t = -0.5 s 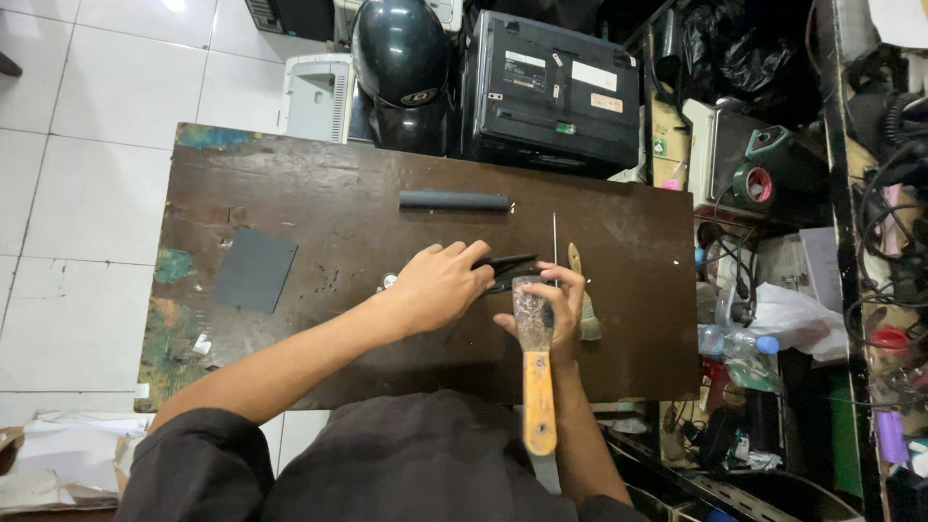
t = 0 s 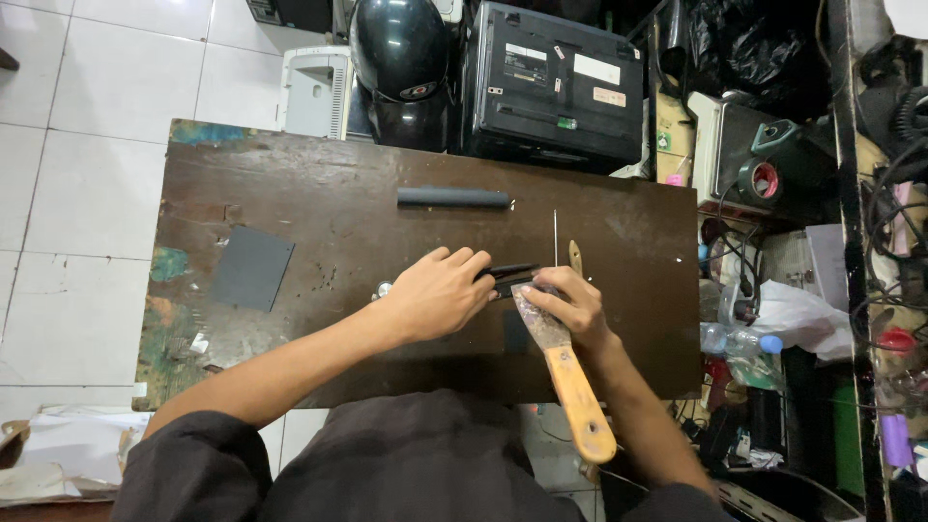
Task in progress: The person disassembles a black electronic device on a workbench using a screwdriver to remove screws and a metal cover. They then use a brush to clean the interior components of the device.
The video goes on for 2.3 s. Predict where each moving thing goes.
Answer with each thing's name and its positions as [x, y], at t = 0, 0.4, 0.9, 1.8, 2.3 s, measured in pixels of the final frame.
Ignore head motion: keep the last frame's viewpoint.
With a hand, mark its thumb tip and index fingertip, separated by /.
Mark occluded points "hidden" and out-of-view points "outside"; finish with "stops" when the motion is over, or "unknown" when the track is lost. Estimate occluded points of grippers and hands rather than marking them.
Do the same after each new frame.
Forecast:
putty knife with wooden handle: [564, 370] [574, 317] [574, 289] [565, 289] [564, 263]
left hand: [490, 294]/[478, 287] [490, 303]/[478, 291] [486, 290]/[478, 279] [481, 287]/[475, 283] [496, 313]/[469, 297]
right hand: [524, 302]/[523, 293] [524, 297]/[524, 299] [525, 279]/[530, 285] [520, 282]/[516, 281] [515, 273]/[534, 279]

